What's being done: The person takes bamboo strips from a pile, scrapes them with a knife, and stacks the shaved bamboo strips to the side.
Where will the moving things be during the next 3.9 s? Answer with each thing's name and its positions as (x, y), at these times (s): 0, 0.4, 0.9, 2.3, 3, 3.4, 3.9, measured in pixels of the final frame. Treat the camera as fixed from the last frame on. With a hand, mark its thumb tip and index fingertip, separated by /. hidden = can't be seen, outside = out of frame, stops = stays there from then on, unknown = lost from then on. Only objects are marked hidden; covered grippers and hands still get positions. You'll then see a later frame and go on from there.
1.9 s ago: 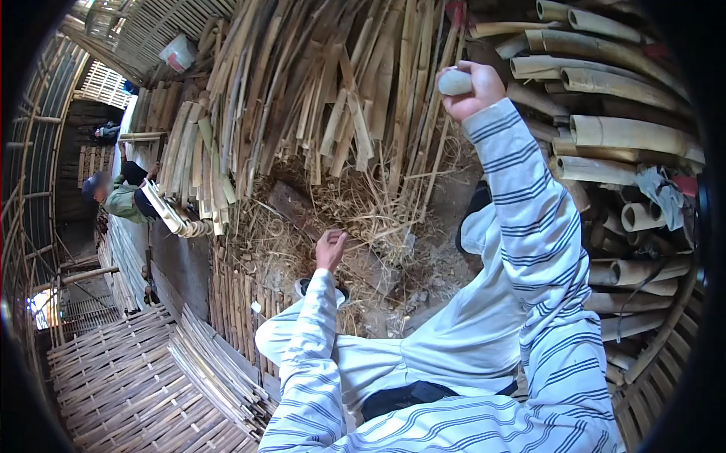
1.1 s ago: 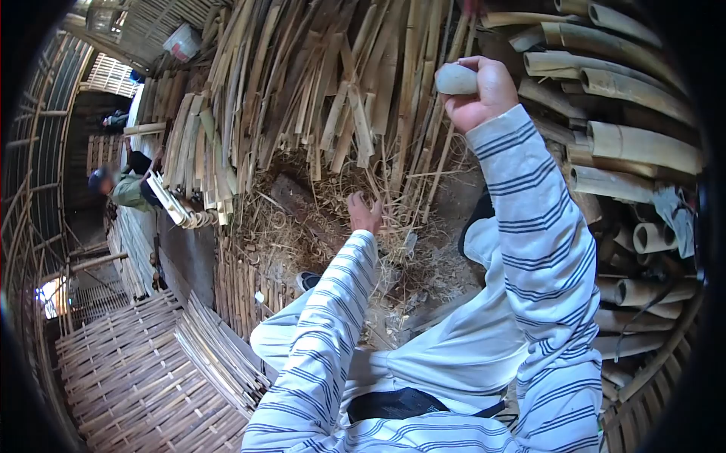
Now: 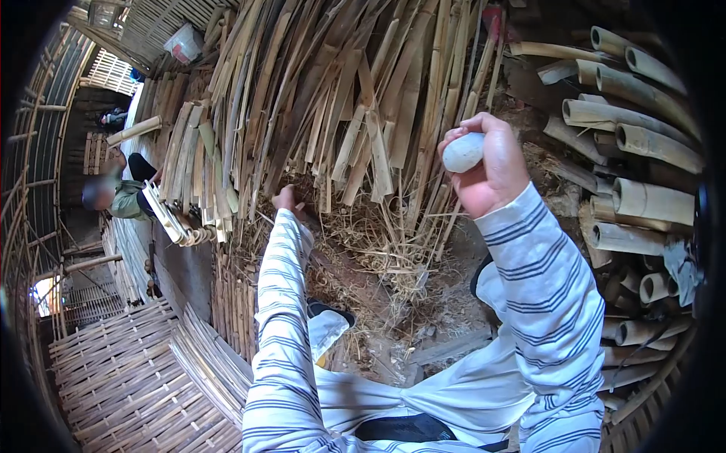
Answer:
knife with pale grey handle: (464, 152) (452, 136) (448, 147) (464, 169) (472, 181) (519, 142) (417, 146)
long brown split bamboo strip: (290, 119) (290, 119) (300, 104) (380, 165) (365, 214) (251, 443) outside
left hand: (289, 185)/(288, 190) (269, 182)/(275, 182) (272, 186)/(272, 186) (347, 239)/(352, 241) (329, 268)/(333, 268) (215, 336)/(219, 326) (128, 411)/(129, 412)
right hand: (465, 121)/(469, 125) (454, 105)/(456, 107) (453, 115)/(455, 120) (477, 140)/(475, 140) (479, 149)/(473, 141) (460, 169)/(461, 154) (393, 201)/(394, 186)

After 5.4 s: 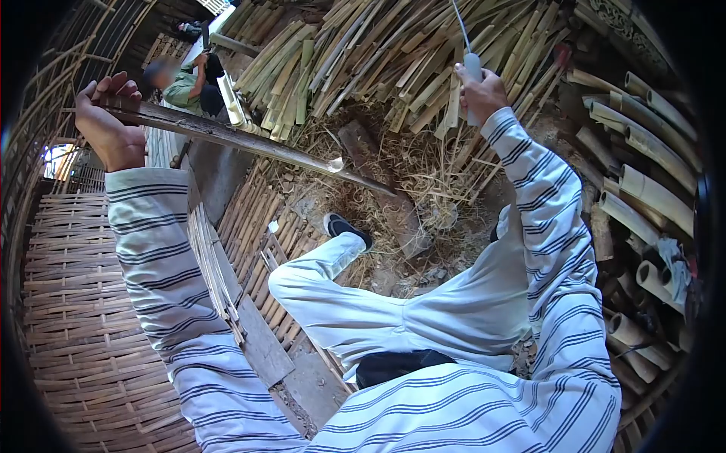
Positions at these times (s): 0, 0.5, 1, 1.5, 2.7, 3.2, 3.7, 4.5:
knife with pale grey handle: (468, 51) (390, 109) (343, 167) (354, 183) (351, 179) (287, 162) (293, 163) (278, 149)
long brown split bamboo strip: (250, 143) (263, 132) (264, 132) (250, 142) (257, 137) (262, 137) (256, 139) (266, 137)
left hand: (93, 88)/(112, 74) (116, 63)/(126, 56) (112, 72)/(126, 49) (105, 100)/(118, 74) (104, 88)/(119, 79) (105, 78)/(116, 83) (106, 89)/(116, 91) (109, 74)/(119, 76)
right hand: (459, 68)/(467, 75) (411, 149)/(418, 149) (368, 192)/(384, 211) (384, 228)/(393, 216) (379, 217)/(391, 220) (340, 208)/(348, 198) (337, 205)/(350, 200) (325, 197)/(330, 178)

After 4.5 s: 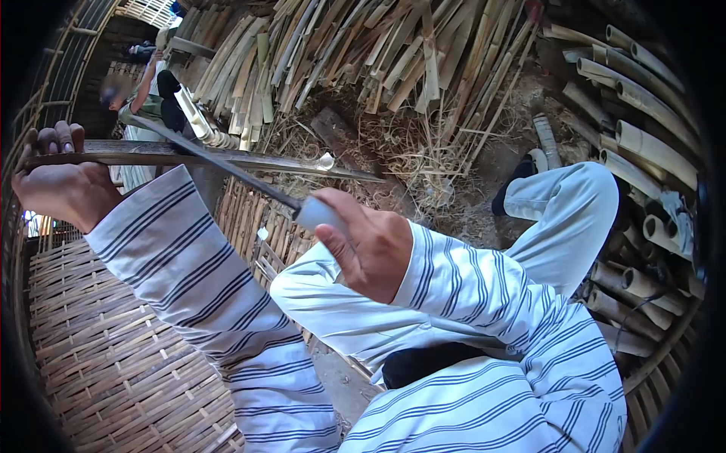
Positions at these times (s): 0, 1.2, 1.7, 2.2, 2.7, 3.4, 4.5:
knife with pale grey handle: (250, 179) (306, 192) (315, 198) (343, 194) (366, 189) (352, 183) (378, 190)
long brown split bamboo strip: (233, 160) (236, 168) (243, 179) (237, 189) (234, 187) (243, 185) (235, 189)
left hand: (31, 144)/(41, 143) (30, 172)/(44, 178) (36, 195)/(48, 205) (42, 214)/(50, 213) (41, 211)/(50, 215) (33, 204)/(42, 206) (36, 214)/(43, 216)
right hand: (325, 230)/(324, 200) (357, 244)/(362, 222) (356, 241)/(361, 224) (370, 233)/(380, 227) (384, 221)/(393, 219) (373, 222)/(381, 220) (391, 217)/(402, 218)

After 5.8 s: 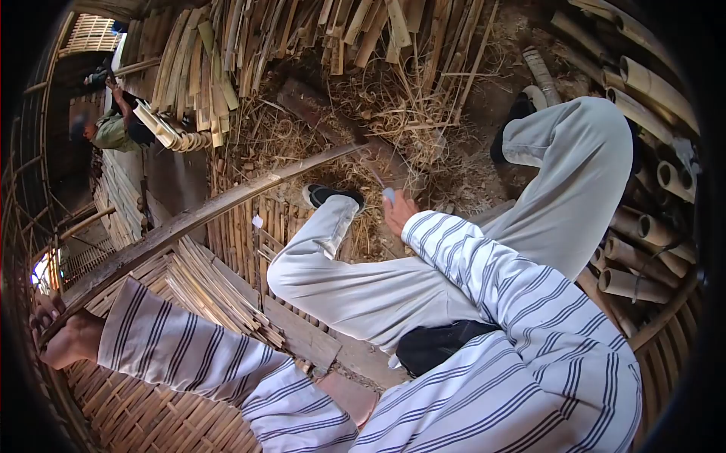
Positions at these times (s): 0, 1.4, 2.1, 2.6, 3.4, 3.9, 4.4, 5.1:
knife with pale grey handle: (365, 162) (339, 172) (370, 157) (282, 192) (347, 170) (324, 173) (324, 173) (349, 161)
long brown split bamboo strip: (210, 208) (204, 217) (205, 221) (213, 235) (205, 236) (201, 234) (214, 229) (207, 230)
left hand: (36, 330)/(41, 326) (51, 326)/(54, 324) (56, 335)/(58, 331) (71, 397)/(68, 392) (67, 392)/(60, 386) (61, 399)/(60, 365) (65, 397)/(65, 373) (61, 377)/(59, 369)
right hand: (386, 200)/(398, 193) (368, 207)/(379, 199) (393, 193)/(406, 190) (333, 219)/(341, 207) (371, 198)/(384, 194) (351, 205)/(363, 201) (356, 206)/(369, 198) (372, 192)/(385, 186)

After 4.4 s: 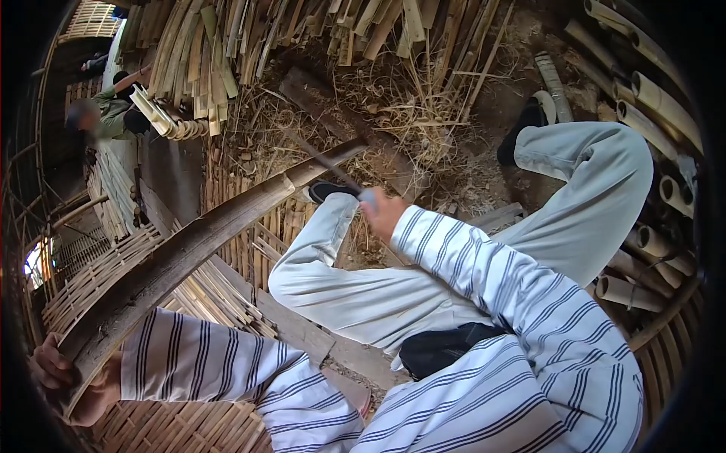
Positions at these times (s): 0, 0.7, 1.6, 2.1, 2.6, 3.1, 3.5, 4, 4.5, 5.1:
knife with pale grey handle: (332, 168) (357, 156) (370, 159) (385, 165) (378, 154) (363, 85) (439, 7) (443, 18) (421, 59) (390, 132)
long brown split bamboo strip: (216, 226) (211, 229) (218, 221) (218, 226) (201, 222) (171, 174) (169, 135) (180, 118) (179, 147) (186, 184)
right hand: (365, 204)/(378, 196) (379, 189)/(392, 183) (392, 193)/(404, 185) (404, 197)/(416, 183) (394, 192)/(412, 184) (399, 177)/(416, 145) (442, 86)/(463, 74) (442, 85)/(460, 82) (430, 129)/(448, 111) (407, 188)/(423, 177)

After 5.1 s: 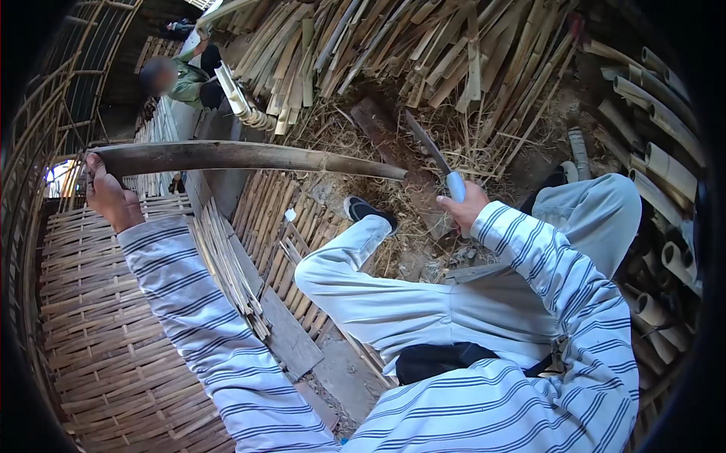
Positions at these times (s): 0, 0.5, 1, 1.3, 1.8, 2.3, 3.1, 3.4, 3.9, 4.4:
knife with pale grey handle: (437, 155) (439, 150) (441, 149) (441, 151) (449, 151) (458, 159) (447, 189) (455, 187) (471, 157) (566, 35)
long brown split bamboo strip: (252, 156) (251, 143) (243, 139) (250, 167) (220, 233) (267, 306) (317, 321) (321, 319) (325, 310) (325, 310)
left hand: (92, 153)/(94, 152) (91, 145)/(99, 141) (93, 140)/(103, 143) (111, 174)/(116, 180) (129, 319)/(136, 322) (305, 393)/(307, 389) (348, 394)/(354, 390) (353, 395)/(362, 387) (361, 385)/(366, 385) (315, 349)/(323, 351)
right hand: (440, 199)/(453, 197) (442, 189)/(453, 190) (445, 189)/(454, 189) (445, 189)/(455, 191) (452, 182)/(459, 188) (466, 181)/(474, 187) (457, 205)/(465, 214) (464, 202)/(474, 208) (476, 181)/(486, 185) (534, 73)/(547, 73)

